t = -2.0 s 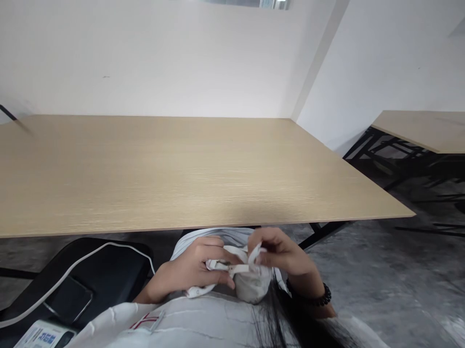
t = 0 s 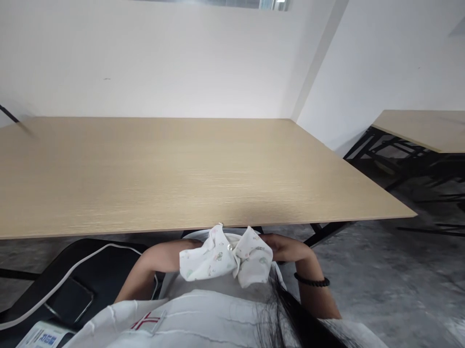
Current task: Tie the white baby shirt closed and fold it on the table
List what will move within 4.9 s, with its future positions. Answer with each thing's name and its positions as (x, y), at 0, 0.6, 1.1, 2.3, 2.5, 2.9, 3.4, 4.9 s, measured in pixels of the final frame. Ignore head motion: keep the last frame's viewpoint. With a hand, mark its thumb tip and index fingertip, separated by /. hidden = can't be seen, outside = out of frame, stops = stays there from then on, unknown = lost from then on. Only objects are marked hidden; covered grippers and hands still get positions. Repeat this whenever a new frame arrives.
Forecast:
white patterned baby shirt: (227, 258) (228, 263) (215, 239) (227, 189) stops
left hand: (208, 273)/(217, 271) (185, 236)/(175, 240) (187, 197)/(184, 198) (179, 172)/(168, 167) (217, 158)/(216, 161) (226, 173)/(224, 174) (220, 171)/(219, 172) (224, 171)/(225, 172)
right hand: (262, 262)/(245, 252) (283, 234)/(278, 233) (257, 227)/(253, 230) (245, 160)/(254, 162) (223, 177)/(239, 173) (236, 178)/(233, 170) (235, 175)/(235, 173) (225, 173)/(229, 172)

